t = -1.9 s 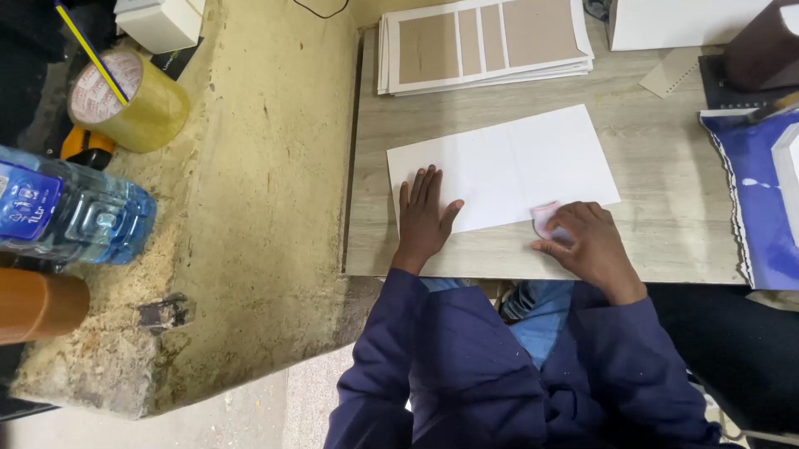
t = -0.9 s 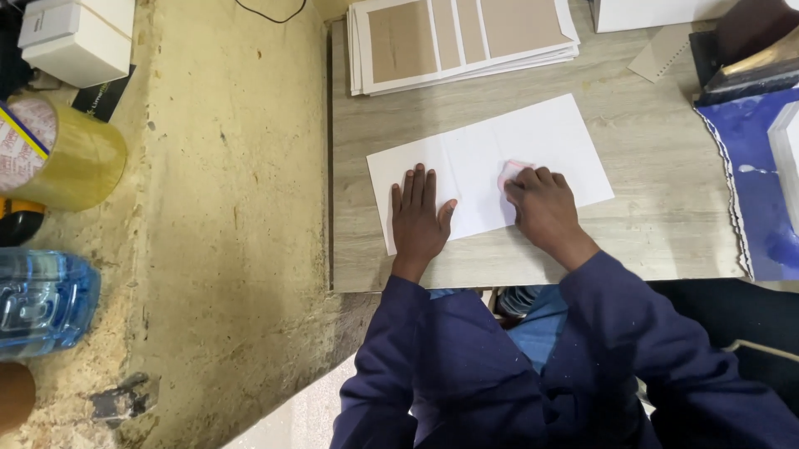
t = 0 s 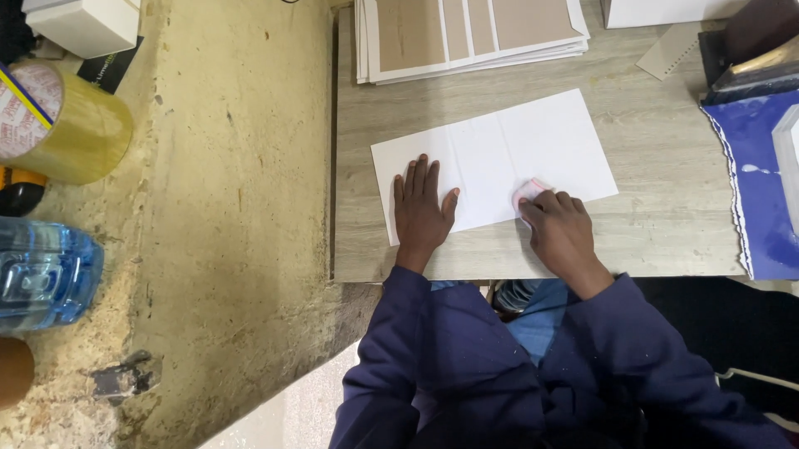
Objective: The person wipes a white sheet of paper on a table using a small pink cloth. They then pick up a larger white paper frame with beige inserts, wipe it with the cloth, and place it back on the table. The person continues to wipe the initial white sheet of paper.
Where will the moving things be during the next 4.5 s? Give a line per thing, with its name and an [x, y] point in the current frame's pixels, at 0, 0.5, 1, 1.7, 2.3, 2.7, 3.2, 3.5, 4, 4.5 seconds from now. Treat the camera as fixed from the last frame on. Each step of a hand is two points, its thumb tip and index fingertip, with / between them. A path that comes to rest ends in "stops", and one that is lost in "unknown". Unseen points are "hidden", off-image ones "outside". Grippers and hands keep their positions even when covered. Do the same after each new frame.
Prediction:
small pink and white sock cloth: [529, 196] [501, 121] [498, 195] [471, 111] [490, 209] [453, 118] [470, 183] [477, 209] [454, 126] [501, 174]
left hand: [457, 190]/[436, 164] [457, 191]/[436, 165] [457, 191]/[436, 166] [457, 191]/[436, 166] [446, 190]/[438, 165] [443, 190]/[438, 169] [437, 182]/[415, 172] [422, 184]/[418, 180] [418, 185]/[403, 170] [417, 184]/[402, 168]
right hand: [530, 218]/[523, 211] [504, 136]/[499, 137] [501, 215]/[497, 212] [472, 128]/[469, 125] [496, 232]/[484, 223] [454, 137]/[452, 136] [477, 204]/[465, 197] [485, 228]/[474, 225] [447, 144]/[447, 141] [502, 190]/[505, 190]

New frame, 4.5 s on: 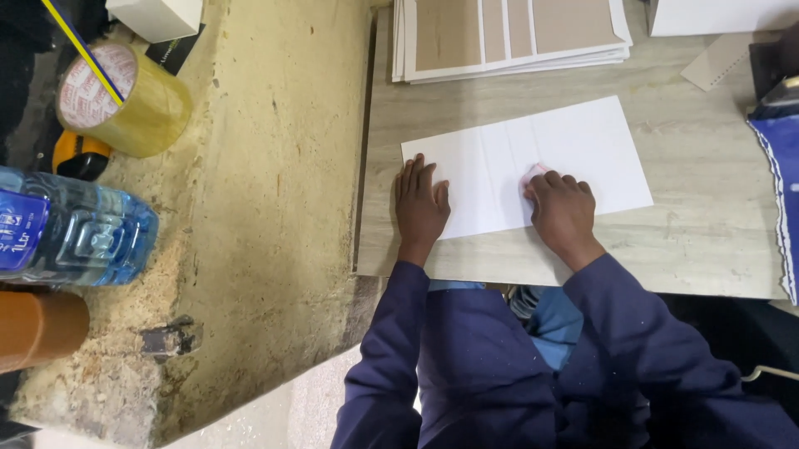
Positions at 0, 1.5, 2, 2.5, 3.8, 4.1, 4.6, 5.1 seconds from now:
small pink and white sock cloth: [533, 178] [511, 185] [627, 142] [613, 110] [618, 183] [654, 191] [575, 130] [660, 168]
right hand: [533, 194]/[535, 195] [492, 200]/[494, 197] [624, 146]/[631, 153] [590, 126]/[598, 128] [589, 188]/[602, 193] [617, 196]/[633, 199] [547, 140]/[561, 138] [624, 174]/[636, 177]

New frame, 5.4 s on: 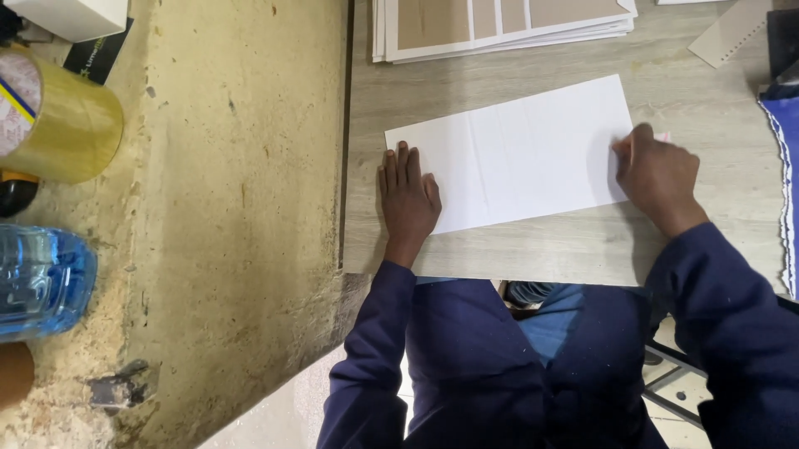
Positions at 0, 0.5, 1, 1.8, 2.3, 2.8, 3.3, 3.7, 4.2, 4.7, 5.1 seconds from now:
small pink and white sock cloth: [660, 137] [629, 113] [663, 81] [489, 216] [636, 78] [412, 178] [510, 133] [428, 192] [507, 153] [676, 150] [617, 83]
left hand: [428, 176]/[414, 149] [427, 175]/[413, 150] [428, 177]/[413, 150] [425, 177]/[416, 154] [401, 174]/[403, 151] [377, 167]/[382, 145] [394, 176]/[391, 151] [394, 172]/[383, 152] [425, 178]/[400, 148] [418, 176]/[401, 151] [419, 175]/[402, 152]
right hand: [621, 145]/[634, 148] [590, 117]/[606, 116] [625, 89]/[639, 91] [464, 231]/[476, 232] [597, 77]/[617, 65] [399, 199]/[406, 198] [479, 139]/[492, 143] [418, 215]/[426, 213] [480, 162]/[493, 169] [632, 155]/[646, 158] [576, 86]/[594, 79]

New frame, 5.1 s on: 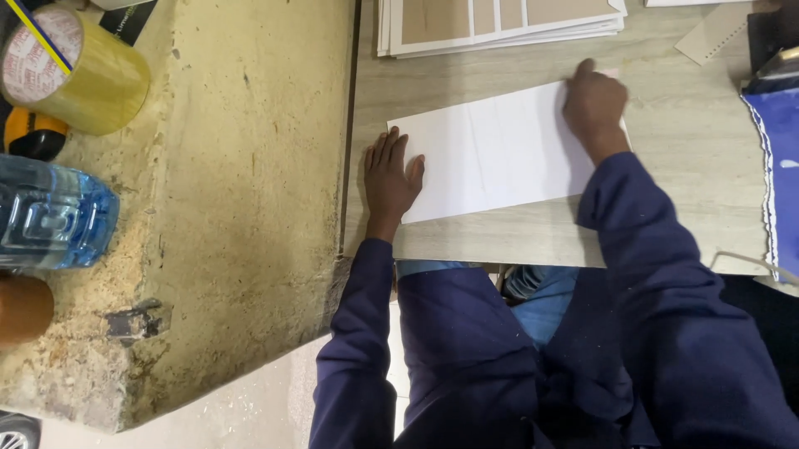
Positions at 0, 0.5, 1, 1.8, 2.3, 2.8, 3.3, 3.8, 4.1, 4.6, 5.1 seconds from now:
small pink and white sock cloth: [609, 75] [491, 122] [485, 140] [487, 192] [535, 125] [592, 79] [523, 189] [441, 189] [383, 184] [380, 186] [383, 196]
flat white cover sheet with beige inserts: [512, 151] [512, 151] [512, 151] [512, 151] [512, 151] [512, 151] [512, 151] [512, 151] [512, 151] [512, 151] [522, 191]
left hand: [420, 158]/[405, 136] [403, 159]/[406, 141] [401, 162]/[406, 140] [403, 159]/[403, 140] [403, 154]/[403, 139] [401, 156]/[401, 140] [416, 163]/[418, 155] [443, 201]/[438, 174] [388, 181]/[383, 172] [372, 184]/[367, 172] [375, 187]/[368, 173]
right hand: [571, 78]/[588, 71] [469, 136]/[474, 123] [461, 154]/[464, 145] [467, 212]/[477, 214] [507, 134]/[519, 134] [558, 83]/[573, 87] [493, 197]/[503, 205] [452, 167]/[450, 163] [451, 243]/[465, 194] [461, 289]/[477, 228] [487, 272]/[477, 250]

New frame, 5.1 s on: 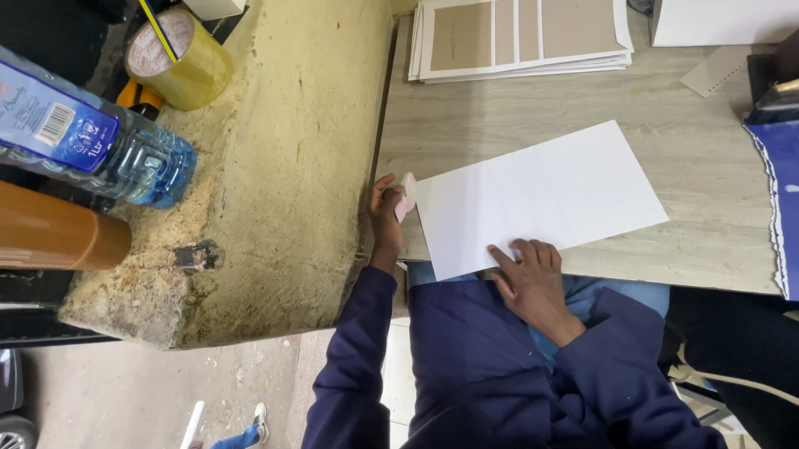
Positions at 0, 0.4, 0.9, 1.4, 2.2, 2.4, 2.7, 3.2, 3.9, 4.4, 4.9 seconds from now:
flat white cover sheet with beige inserts: [537, 201] [535, 197] [614, 131] outside [537, 24] [522, 14] [519, 21] stops
folded white paper cover with beige cardboard: [727, 21] [727, 21] [727, 21] [727, 21] [727, 21] [727, 21] [727, 21] [727, 21] [727, 21] [694, 14] [698, 10]
left hand: [399, 187]/[393, 175] [390, 192]/[382, 178] [397, 192]/[390, 184] [402, 187]/[402, 185] [403, 184]/[404, 183] [404, 185]/[404, 184] [403, 186]/[403, 185] [405, 187]/[404, 187] [406, 190]/[406, 190] [407, 191]/[407, 191] [413, 193]/[415, 194]
right hand: [501, 271]/[492, 250] [492, 261]/[491, 257] [730, 90]/[719, 109] outside [509, 82]/[492, 58] [491, 74]/[482, 46] [554, 45]/[564, 19] [708, 23]/[686, 49] [717, 26]/[678, 31] [708, 30]/[686, 20] [720, 29]/[710, 12]

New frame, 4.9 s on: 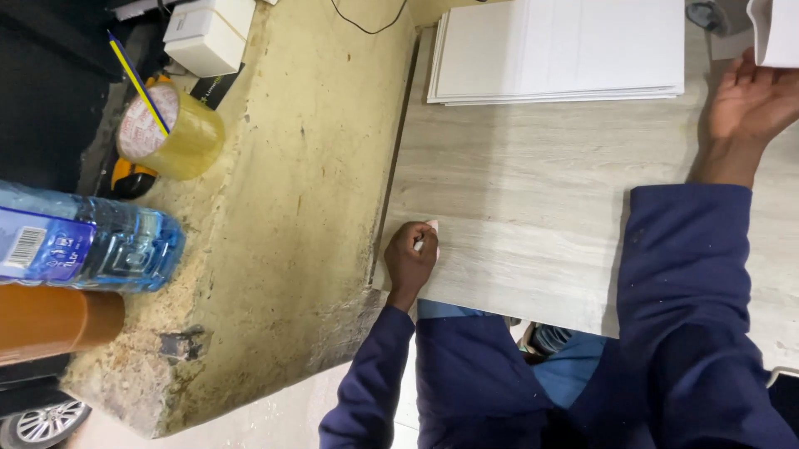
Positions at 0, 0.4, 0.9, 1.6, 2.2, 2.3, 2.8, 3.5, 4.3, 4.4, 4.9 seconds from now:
small pink and white sock cloth: [432, 236] [432, 232] [436, 256] [521, 275] [627, 213] stops
folded white paper cover with beige cardboard: [777, 34] [771, 38] [634, 102] [522, 277] [512, 281] [512, 281] [509, 281] [500, 283] [502, 285] stops
left hand: [429, 233]/[431, 233] [431, 233]/[432, 234] [444, 243]/[441, 244] [502, 249]/[484, 211] [467, 363]/[477, 366] [461, 349]/[469, 347] [452, 312]/[450, 316] [449, 316]/[437, 299] [462, 332]/[450, 307] [462, 340]/[459, 315] [467, 340]/[446, 308]
right hand: outside/[791, 40] [768, 64]/[765, 50] [594, 176]/[595, 168] [542, 347]/[526, 344] [607, 278]/[592, 275] [617, 223]/[602, 215] [574, 272]/[587, 241] [501, 378]/[508, 337] [529, 363]/[525, 366] [534, 360]/[530, 371] [541, 360]/[533, 375]

